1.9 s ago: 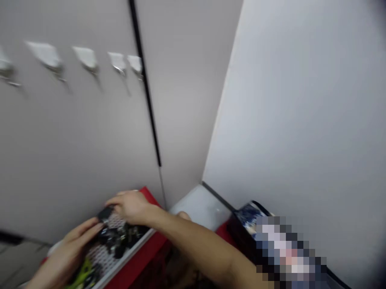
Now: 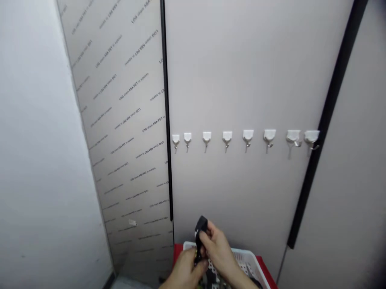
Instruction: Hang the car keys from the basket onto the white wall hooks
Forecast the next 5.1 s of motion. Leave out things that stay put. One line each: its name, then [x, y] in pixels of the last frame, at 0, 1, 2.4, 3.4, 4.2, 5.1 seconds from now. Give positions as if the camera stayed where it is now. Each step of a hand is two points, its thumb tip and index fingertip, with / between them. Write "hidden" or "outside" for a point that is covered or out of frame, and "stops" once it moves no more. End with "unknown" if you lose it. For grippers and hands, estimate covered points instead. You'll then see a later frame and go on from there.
keychain with black strap and green charm: [201, 247] [171, 190] [178, 187] stops
black keys with metal clip: hidden hidden [221, 268] [204, 226] [199, 211] [188, 163]
left hand: [206, 263]/[207, 260] [167, 153]/[169, 158] [215, 274]/[220, 258] [204, 212]/[200, 205] [191, 209]/[187, 202] unknown
right hand: [198, 231]/[196, 229] [171, 143]/[171, 141] [230, 279]/[222, 270] [210, 229]/[206, 217] [204, 205]/[205, 203] [189, 144]/[187, 145]

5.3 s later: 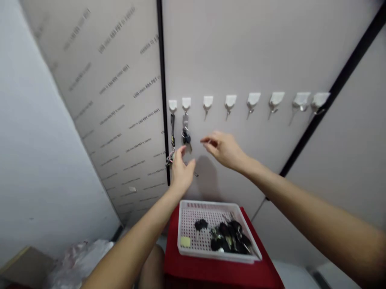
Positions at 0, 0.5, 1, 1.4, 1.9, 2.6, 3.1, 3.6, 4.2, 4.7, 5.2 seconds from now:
key bunch with gold and black ornament: hidden [221, 233] [210, 229] [210, 199] [204, 132] [203, 137] stops
small set of black keys: hidden hidden hidden hidden hidden [222, 223] [218, 229] [213, 217] [227, 137] [227, 129] [227, 129]
left hand: [195, 164]/[188, 152] [220, 244]/[221, 228] [209, 215]/[208, 218] [214, 183]/[213, 184] [205, 115]/[205, 113] [215, 216]/[219, 210] [215, 228]/[216, 220] [216, 218]/[216, 211] [231, 144]/[231, 132] [227, 153]/[227, 138] [233, 247]/[236, 241]
right hand: [206, 149]/[200, 147] [231, 233]/[223, 227] [222, 217]/[215, 214] [216, 184]/[215, 189] [211, 112]/[210, 115] [232, 224]/[226, 220] [228, 229]/[227, 229] [220, 220]/[218, 221] [238, 128]/[236, 133] [241, 134]/[237, 131] [242, 229]/[240, 232]

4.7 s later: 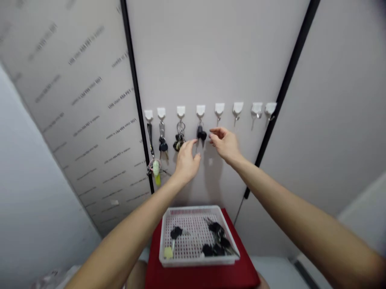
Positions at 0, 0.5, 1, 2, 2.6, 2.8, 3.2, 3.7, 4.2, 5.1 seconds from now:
black keys on round ring: hidden [216, 235] [213, 222] [216, 129] [217, 134] stops
black and silver key bunch: hidden hidden hidden [221, 229] [217, 230] [215, 232] [217, 213] [240, 140] [236, 127] [237, 130]
black-headed car keys: hidden hidden [217, 250] [217, 250] [217, 250] [217, 250] [217, 250] [217, 250] [217, 250] [212, 242]
left hand: [198, 157]/[198, 143] [213, 248]/[215, 242] [210, 217]/[215, 213] [219, 137]/[217, 124] [209, 241]/[212, 232] [217, 255]/[217, 246] [220, 219]/[220, 209] [237, 145]/[240, 146] unknown
right hand: [210, 139]/[208, 137] [220, 229]/[219, 232] [214, 209]/[215, 215] [222, 117]/[223, 117] [221, 234]/[216, 233] [218, 232]/[218, 235] [220, 209]/[219, 212] [243, 134]/[241, 136] [245, 120]/[239, 122] [215, 235]/[212, 240]

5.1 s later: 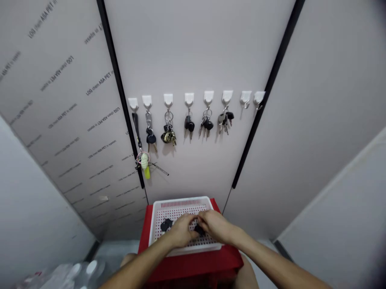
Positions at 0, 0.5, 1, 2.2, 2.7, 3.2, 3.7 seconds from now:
black-headed car keys: [200, 230] [242, 148] [245, 117] [241, 123] stops
compact black car keys: [166, 225] hidden hidden [188, 211] [272, 114] [271, 112] [261, 110]
left hand: [196, 235]/[200, 220] [244, 142]/[241, 138] [250, 125]/[247, 123] [184, 213]/[190, 204] [262, 129]/[260, 119] [263, 138]/[257, 129] [194, 152]/[179, 128]
right hand: [202, 222]/[200, 227] [245, 136]/[241, 137] [253, 106]/[246, 106] [192, 208]/[182, 208] [267, 112]/[261, 112] [271, 107]/[260, 108] [210, 151]/[220, 122]

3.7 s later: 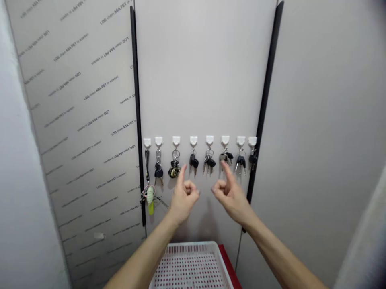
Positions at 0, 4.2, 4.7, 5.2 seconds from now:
small set of black keys: [194, 161] hidden hidden [193, 151]
compact black car keys: [253, 161] hidden [241, 228] [216, 267]

